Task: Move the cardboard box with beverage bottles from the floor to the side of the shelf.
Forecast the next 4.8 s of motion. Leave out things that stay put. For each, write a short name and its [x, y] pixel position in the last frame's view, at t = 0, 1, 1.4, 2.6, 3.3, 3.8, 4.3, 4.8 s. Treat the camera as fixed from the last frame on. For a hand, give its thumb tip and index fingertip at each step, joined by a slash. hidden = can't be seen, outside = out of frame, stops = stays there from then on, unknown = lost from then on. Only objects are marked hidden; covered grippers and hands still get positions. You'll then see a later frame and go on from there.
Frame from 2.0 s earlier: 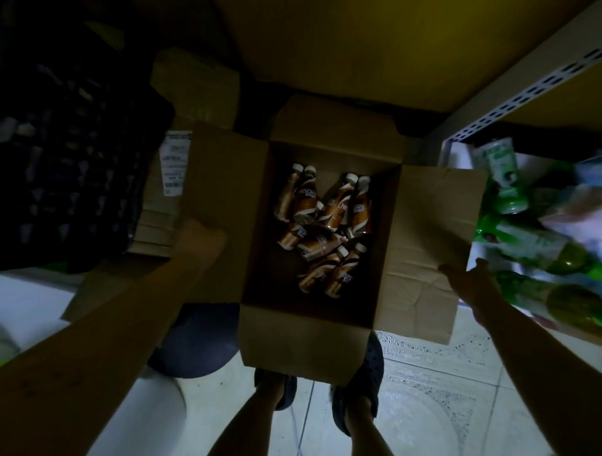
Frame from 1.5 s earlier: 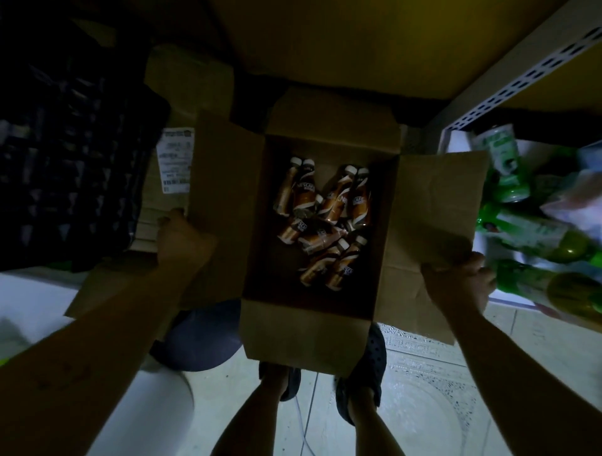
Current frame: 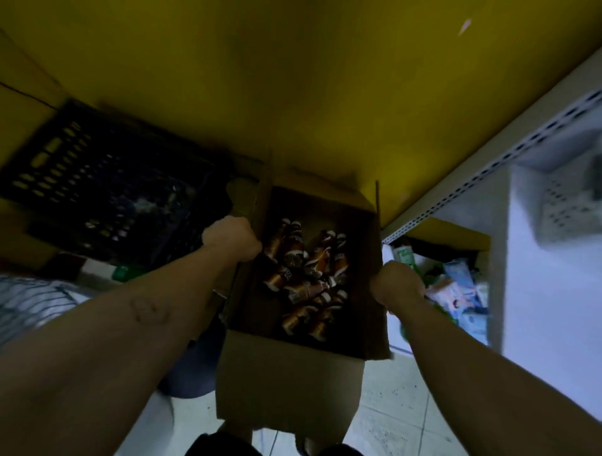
open cardboard box: [306, 277] [252, 241] hidden hidden hidden hidden hidden hidden

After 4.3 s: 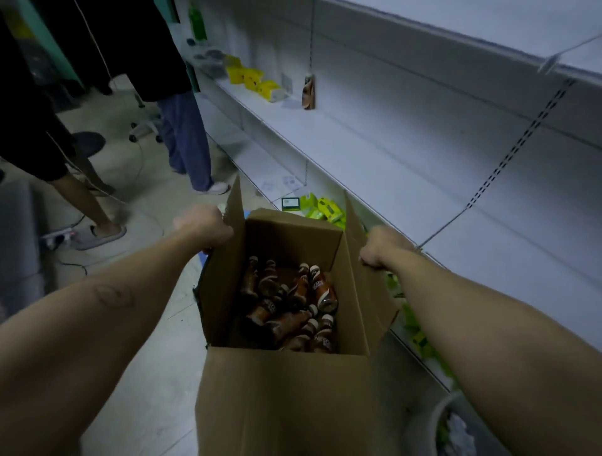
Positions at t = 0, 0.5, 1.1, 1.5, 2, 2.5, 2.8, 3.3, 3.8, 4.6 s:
open cardboard box: [287, 301] [263, 246] [265, 238] [305, 287] [321, 300] [301, 301] [286, 305] [283, 310] [279, 306] [287, 328]
left hand: [223, 231]/[216, 237] [221, 198]/[212, 200] [274, 187]/[267, 183] [324, 232]/[314, 225] [360, 265]/[354, 253] [336, 288]/[332, 279] [324, 301]/[321, 290] [320, 305]/[320, 297] [322, 294]/[327, 291] [308, 304]/[312, 307]
right hand: [367, 258]/[371, 252] [337, 230]/[340, 233] [328, 276]/[341, 291] [335, 356]/[333, 367] [308, 372]/[307, 382] [262, 344]/[260, 347] [245, 341]/[243, 342] [247, 345]/[245, 347] [238, 342]/[235, 345] [251, 332]/[248, 341]

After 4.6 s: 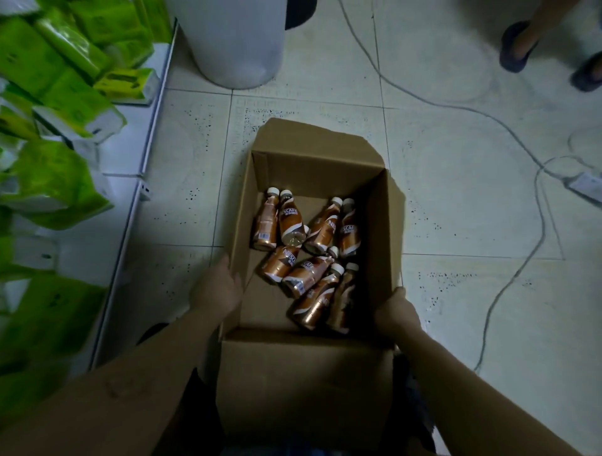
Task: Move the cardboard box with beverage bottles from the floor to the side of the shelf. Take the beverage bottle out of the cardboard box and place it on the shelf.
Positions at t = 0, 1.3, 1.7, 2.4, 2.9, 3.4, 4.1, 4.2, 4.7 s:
brown Nescafe bottle: [280, 262] [280, 262] [284, 256] [284, 263] [283, 223] hidden hidden hidden hidden
brown Nescafe bottle: [307, 274] [307, 274] [310, 266] [313, 270] [327, 229] hidden hidden hidden hidden
left hand: [237, 273]/[235, 263] [292, 281]/[272, 240] [285, 272]/[278, 255] [291, 273]/[268, 262] [294, 253]/[271, 235] unknown
right hand: [380, 305]/[390, 296] [323, 286]/[333, 276] [294, 270]/[291, 274] [289, 272]/[299, 279] [305, 270]/[307, 244] unknown

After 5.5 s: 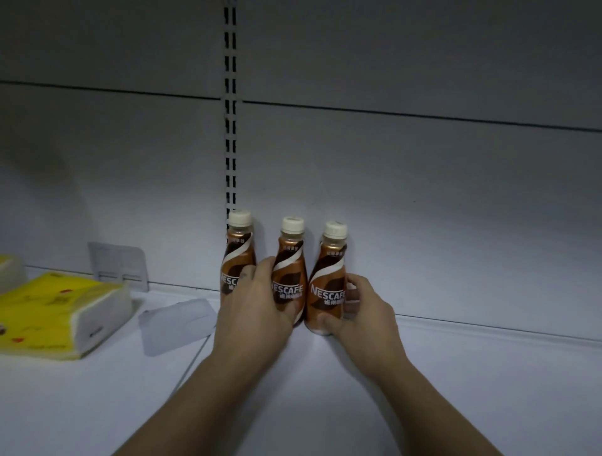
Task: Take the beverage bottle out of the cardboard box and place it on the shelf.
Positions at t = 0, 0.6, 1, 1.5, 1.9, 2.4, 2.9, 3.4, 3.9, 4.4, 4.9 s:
brown Nescafe bottle: [289, 273] [274, 271] stops
brown Nescafe bottle: [328, 278] [314, 276] stops
left hand: [302, 295]/[280, 253] [279, 291]/[268, 275] [430, 366]/[405, 308] unknown
right hand: [314, 317]/[332, 277] [298, 327]/[316, 286] [453, 367]/[500, 300] unknown

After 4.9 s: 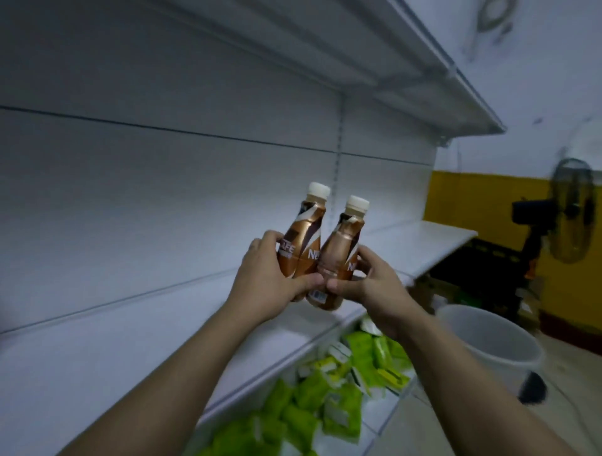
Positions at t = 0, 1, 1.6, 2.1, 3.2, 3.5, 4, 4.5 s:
brown Nescafe bottle: [301, 240] [65, 290] [42, 285] [21, 284] hidden hidden hidden hidden
brown Nescafe bottle: [338, 254] [114, 278] [98, 275] [79, 278] hidden hidden hidden hidden
left hand: [325, 280]/[291, 240] [93, 319]/[55, 296] [75, 309]/[26, 282] [47, 297]/[25, 284] [436, 366]/[407, 320] outside/[507, 403] outside outside
right hand: [326, 290]/[333, 254] [120, 299]/[116, 277] [93, 308]/[110, 280] [77, 321]/[88, 291] [428, 360]/[449, 305] outside/[571, 420] outside outside

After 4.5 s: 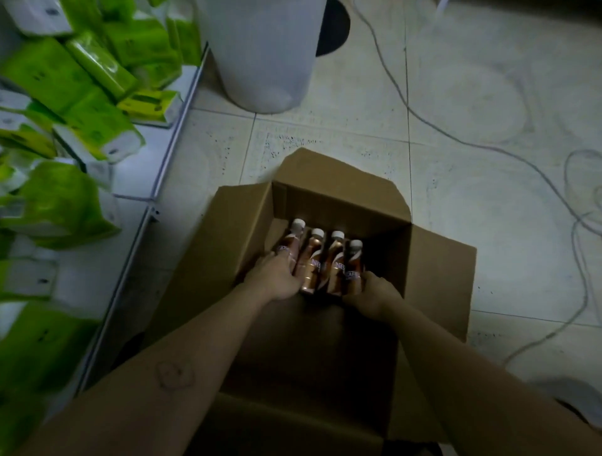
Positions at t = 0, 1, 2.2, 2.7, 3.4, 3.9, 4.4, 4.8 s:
left hand: [307, 276]/[292, 253] [300, 278]/[274, 256] unknown
right hand: [344, 294]/[349, 280] [338, 292]/[365, 267] unknown

